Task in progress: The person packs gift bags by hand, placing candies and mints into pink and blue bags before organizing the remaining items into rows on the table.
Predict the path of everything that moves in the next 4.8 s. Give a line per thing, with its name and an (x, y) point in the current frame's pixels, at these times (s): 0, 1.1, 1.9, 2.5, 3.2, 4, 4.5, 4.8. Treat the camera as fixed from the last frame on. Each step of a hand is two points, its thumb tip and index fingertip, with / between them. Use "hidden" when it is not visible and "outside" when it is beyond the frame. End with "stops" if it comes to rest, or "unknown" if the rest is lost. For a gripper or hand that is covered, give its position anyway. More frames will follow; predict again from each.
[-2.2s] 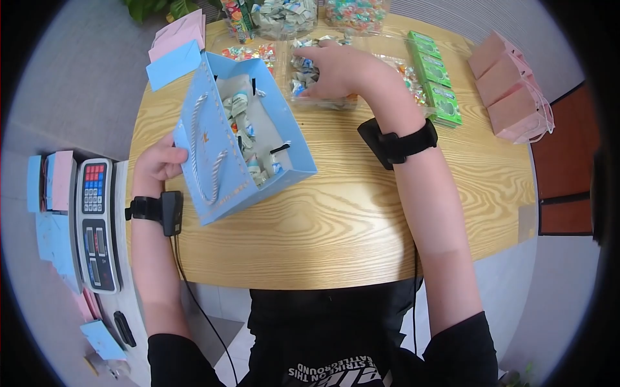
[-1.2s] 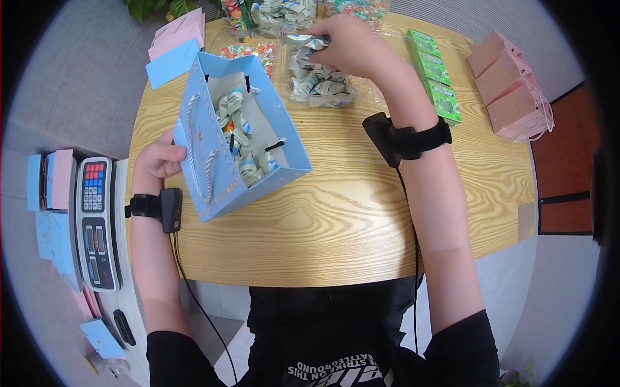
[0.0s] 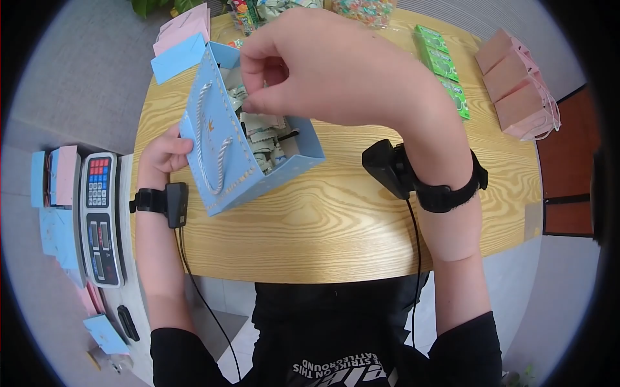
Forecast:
handful of pale wrapped candies: hidden (317, 65) (314, 70) (280, 59) (272, 137) hidden hidden hidden
handful of pale wrapped candies: hidden hidden hidden hidden hidden (318, 70) (318, 70) (304, 70)
right hand: (260, 113)/(256, 84) (318, 88)/(313, 52) (324, 87)/(311, 67) (294, 58)/(287, 48) (282, 117)/(275, 104) (327, 71)/(315, 27) (319, 55)/(322, 38) (314, 77)/(334, 82)

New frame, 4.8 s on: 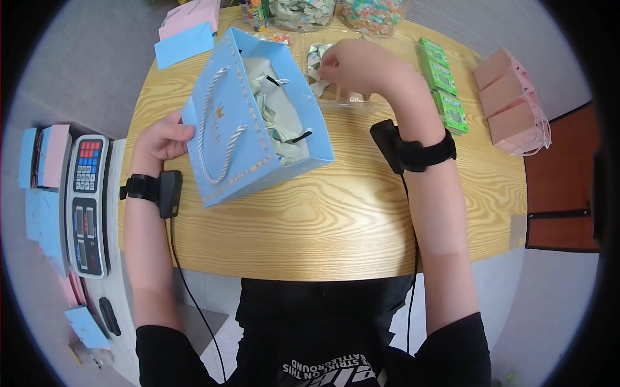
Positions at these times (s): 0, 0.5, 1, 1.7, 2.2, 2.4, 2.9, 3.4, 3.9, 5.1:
blue gift bag: (257, 120) (258, 119) (259, 117) (250, 123) (251, 122) (252, 122) (248, 124) (241, 123) (252, 119) (257, 117)
handful of pale wrapped candies: (322, 68) (322, 57) (320, 66) (329, 60) (341, 29) (313, 45) (269, 93) hidden hidden hidden
handful of pale wrapped candies: hidden hidden hidden hidden (340, 62) hidden hidden hidden (328, 66) (287, 50)
right hand: (321, 77)/(339, 84) (319, 70)/(323, 60) (322, 85)/(316, 50) (339, 73)/(328, 65) (348, 36)/(340, 28) (312, 45)/(299, 27) (271, 121)/(243, 72) (266, 128)/(253, 104) (326, 98)/(331, 66) (295, 64)/(288, 45)

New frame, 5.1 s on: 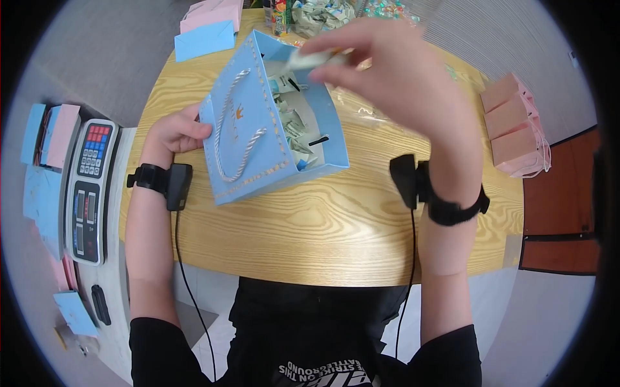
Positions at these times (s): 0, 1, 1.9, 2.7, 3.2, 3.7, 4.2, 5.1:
blue gift bag: (273, 121) (288, 135) (280, 143) (284, 156) (288, 156) (300, 150) (304, 153) (333, 129)
left hand: (203, 127)/(230, 107) (243, 174)/(251, 72) (226, 65)/(247, 73) (284, 61)/(278, 51) (301, 88)/(304, 71) (269, 223)/(320, 185) (276, 95)/(271, 51) unknown
right hand: (322, 74)/(316, 55) (350, 94)/(349, 67) (296, 64)/(291, 63) (286, 104)/(292, 101) (305, 65)/(313, 104) (331, 81)/(360, 105) (319, 83)/(312, 84) (376, 73)/(352, 33)

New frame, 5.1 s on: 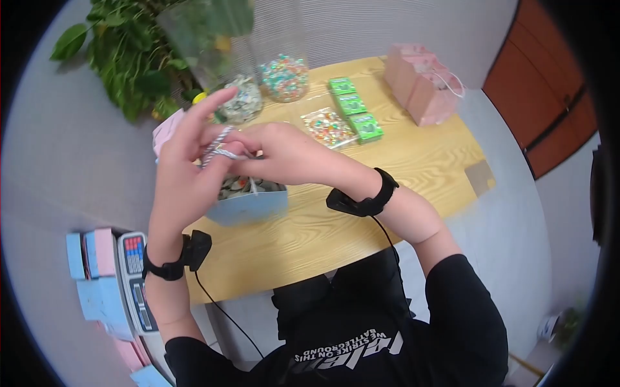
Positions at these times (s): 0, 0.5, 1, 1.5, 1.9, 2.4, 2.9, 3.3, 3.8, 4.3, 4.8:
blue gift bag: (247, 193) (397, 152) (464, 128) (450, 112) (456, 115) (447, 117) stops
pink gift bag: (166, 132) (166, 132) (166, 132) (166, 132) (166, 132) (166, 132) (166, 132) (166, 132) (166, 132) (174, 129) (154, 125)
left hand: (235, 144)/(228, 91) (415, 91)/(417, 55) (449, 144)/(446, 107) (449, 126)/(445, 116) (449, 128)/(446, 117) (383, 184)/(381, 179) (302, 185)/(296, 184) (314, 201)/(304, 196) (227, 169)/(230, 170) (168, 144)/(167, 137) (149, 137)/(149, 132)
right hand: (241, 169)/(229, 155) (415, 86)/(396, 75) (499, 85)/(489, 92) (487, 83)/(477, 83) (481, 103)/(482, 101) (461, 170)/(461, 153) (335, 173)/(338, 166) (322, 198)/(319, 185) stops

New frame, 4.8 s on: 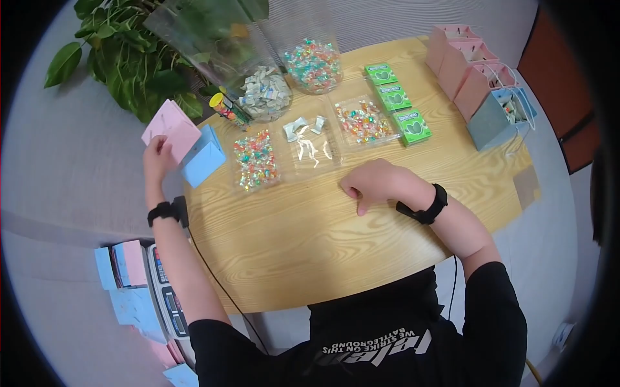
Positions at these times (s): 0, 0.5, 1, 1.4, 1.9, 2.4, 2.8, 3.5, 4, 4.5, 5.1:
pink gift bag: (171, 131) (274, 141) (280, 79) (255, 97) (263, 111) (318, 124) (308, 129) (319, 218) (321, 213) (324, 204) (344, 208)
green mint box: (412, 125) (412, 125) (412, 125) (412, 125) (412, 125) (412, 125) (412, 125) (408, 122) (412, 145) (347, 192) hidden
left hand: (167, 145)/(166, 139) (245, 170)/(250, 161) (252, 117)/(226, 98) (211, 119)/(218, 104) (207, 120)/(226, 104) (271, 119)/(271, 102) (244, 116)/(271, 99) (287, 183)/(312, 186) (288, 182)/(312, 186) (288, 184)/(314, 179) (305, 202)/(299, 181)
right hand: (362, 214)/(359, 194) (318, 153)/(305, 93) (298, 117)/(300, 88) (294, 118)/(295, 99) (321, 140)/(304, 131) (322, 132)/(309, 110) (313, 162)/(289, 136) (407, 139)/(409, 108) (424, 173)/(411, 134) (360, 213)/(338, 186) (343, 233)/(324, 202)

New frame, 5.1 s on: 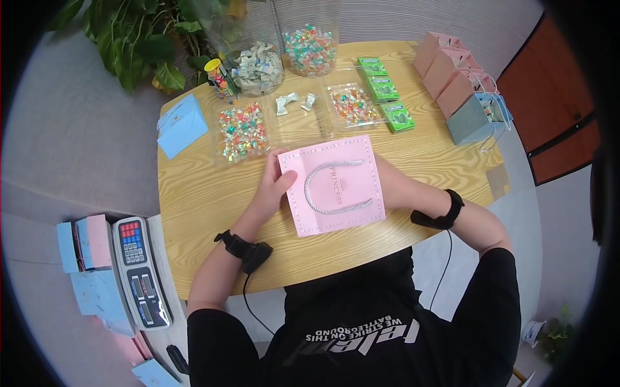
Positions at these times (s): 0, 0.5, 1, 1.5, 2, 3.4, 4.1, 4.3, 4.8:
pink gift bag: (331, 185) (330, 201) (332, 202) (336, 196) (320, 179) (314, 182) (330, 184) stops
green mint box: (398, 116) (398, 116) (398, 116) (398, 116) (398, 116) (358, 153) hidden hidden hidden
left hand: (296, 174)/(289, 154) (294, 166)/(302, 158) (299, 167)/(317, 170) (295, 166)/(318, 169) (280, 157)/(305, 159) (279, 158)/(303, 158) (284, 159)/(305, 161) stops
right hand: (339, 203)/(324, 169) (323, 216)/(309, 193) (333, 224)/(320, 200) (333, 212)/(321, 191) (386, 133)/(383, 129) (372, 186)/(382, 167) (321, 200)/(306, 181) (322, 203)/(305, 185) (330, 217)/(309, 200)

